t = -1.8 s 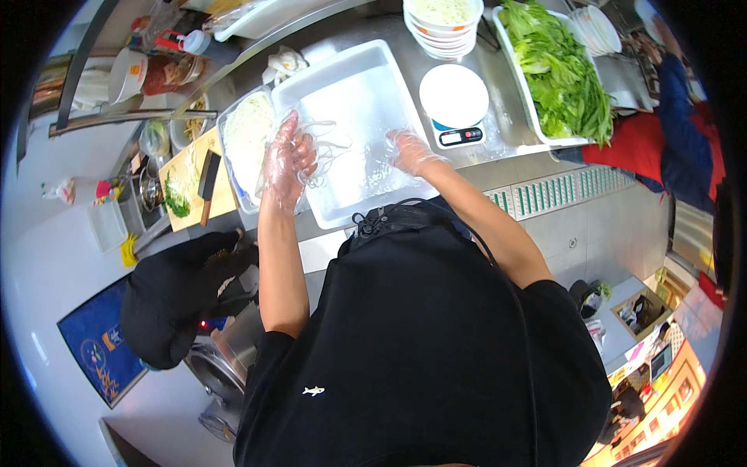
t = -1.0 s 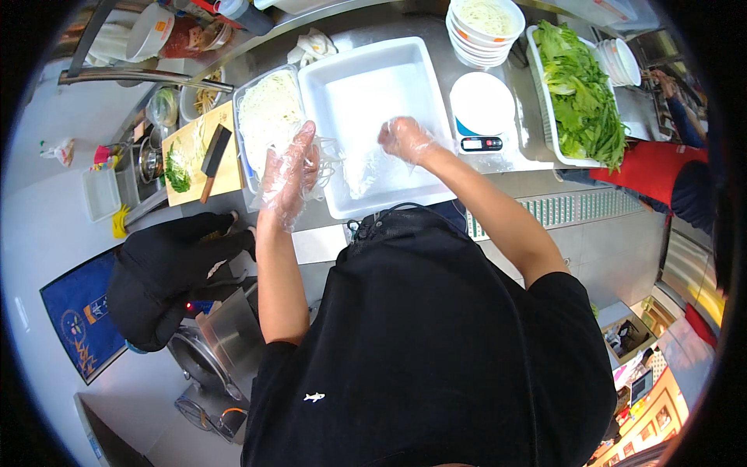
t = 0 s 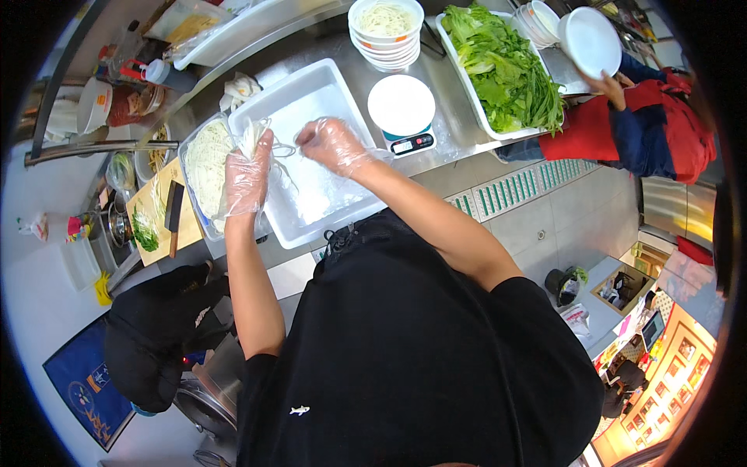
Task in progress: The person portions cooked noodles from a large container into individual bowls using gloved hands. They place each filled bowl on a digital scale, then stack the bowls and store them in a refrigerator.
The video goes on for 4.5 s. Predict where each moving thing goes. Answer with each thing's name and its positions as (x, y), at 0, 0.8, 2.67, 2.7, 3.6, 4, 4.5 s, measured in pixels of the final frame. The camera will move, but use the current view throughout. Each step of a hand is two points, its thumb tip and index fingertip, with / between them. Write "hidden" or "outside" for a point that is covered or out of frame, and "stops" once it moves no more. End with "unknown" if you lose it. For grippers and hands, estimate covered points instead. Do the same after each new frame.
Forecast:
handful of white noodles: (257, 140) (295, 166) (392, 26) (396, 26) (401, 105) stops
left hand: (270, 131)/(270, 146) (275, 150)/(295, 141) (406, 13)/(382, 41) (412, 14)/(389, 40) (388, 95)/(382, 87) (297, 161)/(291, 158) (232, 203)/(219, 205)
right hand: (305, 149)/(301, 143) (299, 170)/(297, 169) (471, 160)/(469, 171) (474, 161)/(471, 171) (489, 190)/(486, 200) (491, 179)/(489, 187) (484, 183)/(484, 190)

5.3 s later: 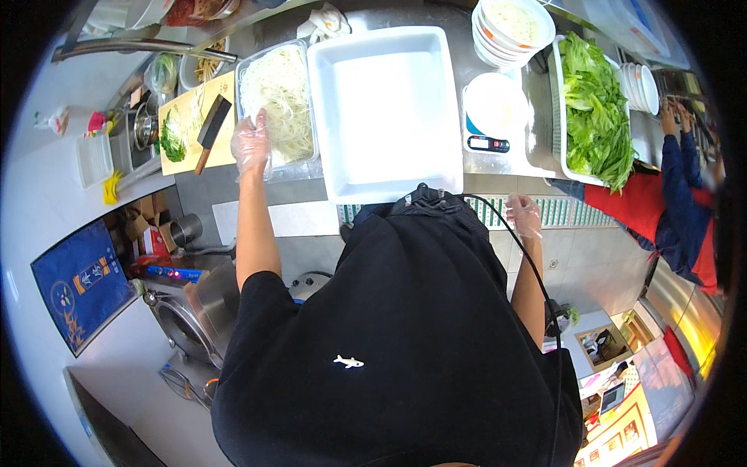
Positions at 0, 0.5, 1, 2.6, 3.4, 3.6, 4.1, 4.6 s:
bunch of long white noodle strands: (264, 123) (254, 119) (232, 106) (186, 68) (399, 130) stops
left hand: (262, 112)/(254, 125) (235, 97)/(237, 102) (178, 79)/(189, 80) unknown
right hand: (510, 194)/(508, 199) (500, 200)/(497, 203) (502, 196)/(500, 198) (495, 204)/(492, 207) (499, 225)/(497, 227) (498, 226)/(496, 229) (498, 235)/(495, 239) (510, 213)/(508, 214)

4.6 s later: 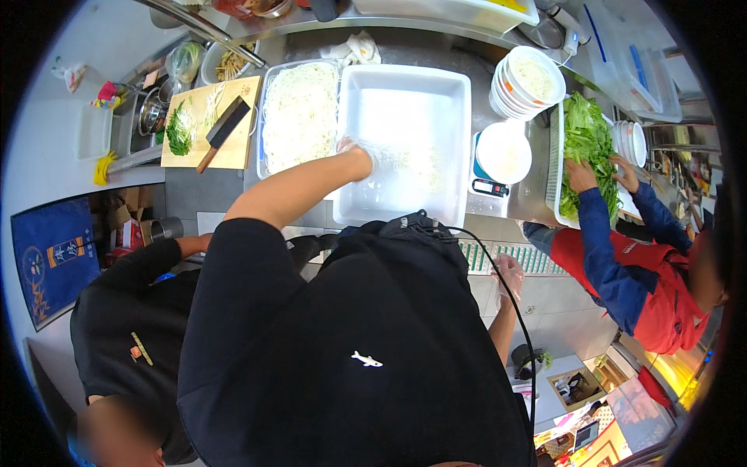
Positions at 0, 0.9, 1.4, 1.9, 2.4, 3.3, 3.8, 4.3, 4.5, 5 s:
clear container with blue clips: (300, 119) (300, 119) (315, 127) (308, 123) (314, 129) (300, 136) (297, 146) (302, 150) (302, 153) (290, 138)
large pile of white noodles: (300, 116) (300, 116) (300, 116) (305, 118) (311, 126) (291, 130) (291, 142) (295, 146) (297, 148) (285, 135)
left hand: (355, 174)/(357, 167) (330, 166)/(323, 162) (267, 111)/(258, 109) (258, 85)/(263, 84) (288, 69)/(294, 72) (279, 84)/(292, 75) (266, 105)/(273, 99) (275, 102)/(275, 94) (276, 103)/(276, 98) (263, 83)/(257, 84)
right hand: (502, 255)/(499, 257) (487, 188)/(483, 188) (394, 168)/(399, 173) (305, 187)/(311, 196) (321, 183)/(315, 187) (305, 190)/(302, 191) (299, 192)/(311, 187) (308, 202)/(317, 198) (309, 202)/(317, 199) (303, 194)/(306, 189)

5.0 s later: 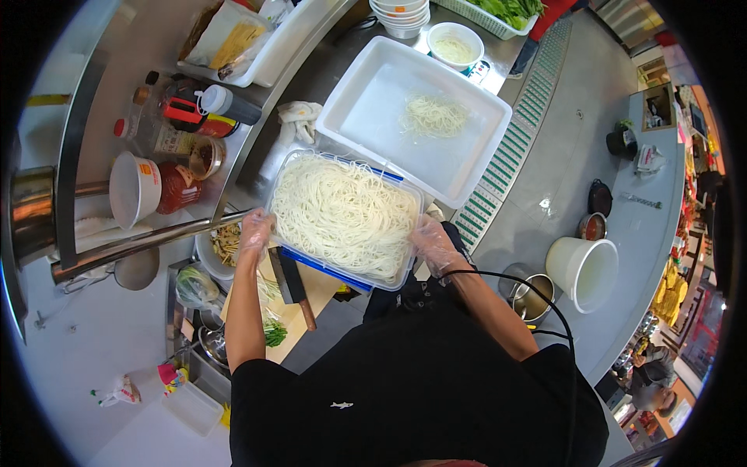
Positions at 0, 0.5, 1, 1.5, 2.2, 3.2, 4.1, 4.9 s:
clear container with blue clips: (344, 219) (345, 199) (370, 182) (367, 168) (371, 157) (378, 140) (398, 123) (411, 134)
large pile of white noodles: (344, 216) (337, 194) (359, 177) (361, 162) (377, 144) (402, 130) (419, 114) (419, 114)
left hand: (273, 217)/(270, 223) (250, 195)/(246, 200) (271, 167)/(268, 173) (265, 158)/(260, 160) (275, 130)/(276, 132) (317, 77)/(301, 91) (364, 31)/(334, 40) (379, 46)/(359, 58)
right hand: (409, 233)/(404, 228) (425, 208)/(410, 202) (441, 193)/(438, 204) (436, 186)/(439, 197) (435, 181)/(435, 188) (431, 187)/(436, 188) (439, 180)/(443, 184) (450, 186)/(454, 193)

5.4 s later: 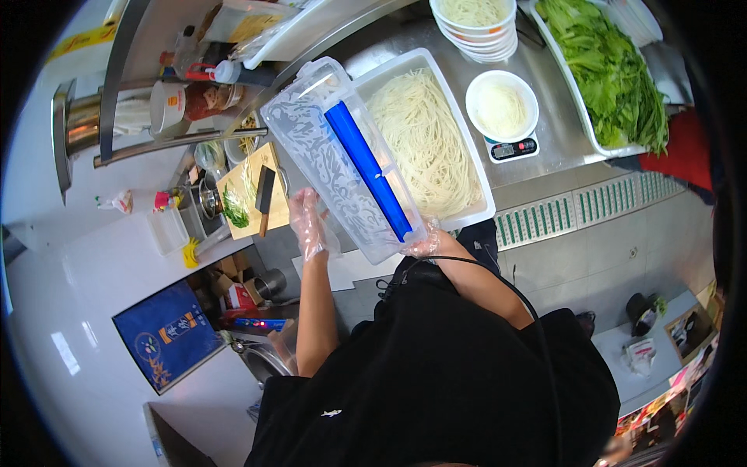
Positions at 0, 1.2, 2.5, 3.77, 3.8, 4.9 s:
clear container with blue clips: (344, 161) (344, 152) (296, 160) hidden hidden hidden
left hand: (310, 184)/(309, 186) (330, 226)/(326, 217) (239, 269)/(238, 262) (369, 217)/(360, 217) (372, 217)/(363, 217) (397, 226)/(403, 223)
right hand: (402, 210)/(400, 223) (403, 210)/(405, 218) (346, 204)/(348, 202) unknown

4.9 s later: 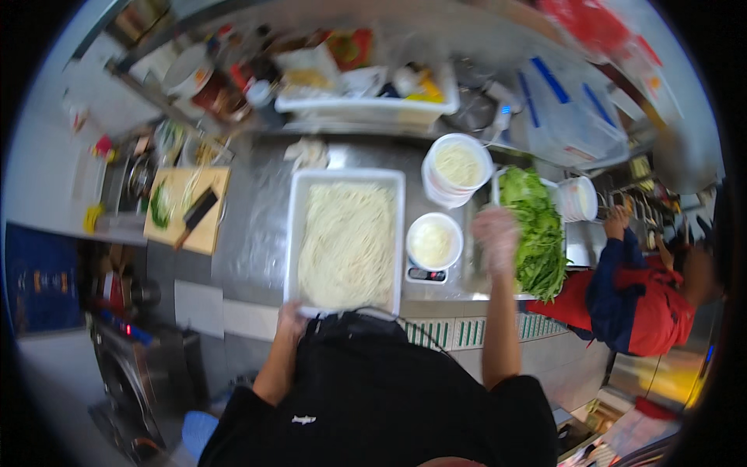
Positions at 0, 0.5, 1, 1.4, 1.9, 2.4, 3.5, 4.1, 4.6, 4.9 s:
white rectangular plastic tub: (345, 242) (353, 244) (292, 232) (277, 221) stops
large pile of white noodles: (347, 245) (351, 246) (291, 234) (277, 223) (274, 223) (274, 223) (272, 222) (267, 219) (263, 219) (250, 214)
left hand: (302, 299)/(307, 298) (307, 304)/(301, 292) (258, 294)/(254, 283) (241, 275)/(241, 272) (233, 290)/(225, 290) (273, 323)/(261, 314) (304, 244)/(297, 219) (270, 237)/(270, 218) (248, 237)/(260, 223) (229, 235)/(247, 222)
right hand: (494, 216)/(491, 211) (400, 284)/(418, 277) (343, 262)/(350, 257) (345, 273)/(355, 267) (454, 286)/(459, 280) (442, 254)/(442, 251) (406, 275)/(412, 265) (289, 246)/(318, 241) (296, 237)/(293, 235) (266, 223)/(275, 215)

